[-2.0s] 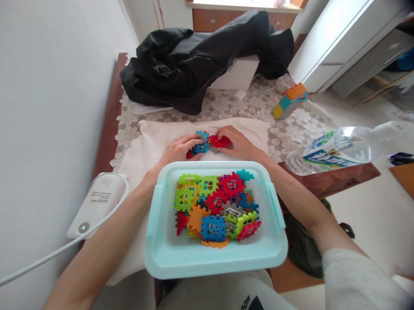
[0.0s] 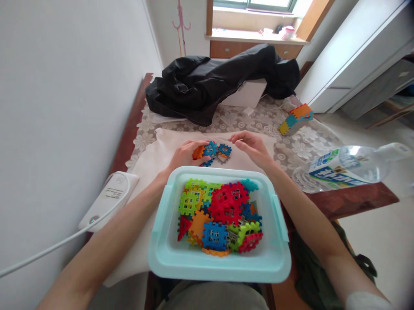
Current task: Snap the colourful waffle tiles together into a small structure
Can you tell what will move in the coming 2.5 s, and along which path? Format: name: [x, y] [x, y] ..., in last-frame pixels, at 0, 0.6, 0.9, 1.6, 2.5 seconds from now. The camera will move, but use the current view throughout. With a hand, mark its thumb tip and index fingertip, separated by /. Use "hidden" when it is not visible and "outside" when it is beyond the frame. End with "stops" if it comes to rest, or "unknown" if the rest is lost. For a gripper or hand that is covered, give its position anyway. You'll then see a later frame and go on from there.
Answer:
blue and orange waffle tiles: [223, 152] [225, 149] [229, 149] [248, 153] [241, 211]
left hand: [209, 159]/[209, 144] [210, 161]/[211, 150] stops
right hand: [237, 146]/[234, 147] [223, 156]/[227, 150] [229, 153]/[233, 147] [263, 161]/[249, 146] [220, 164]/[214, 152]

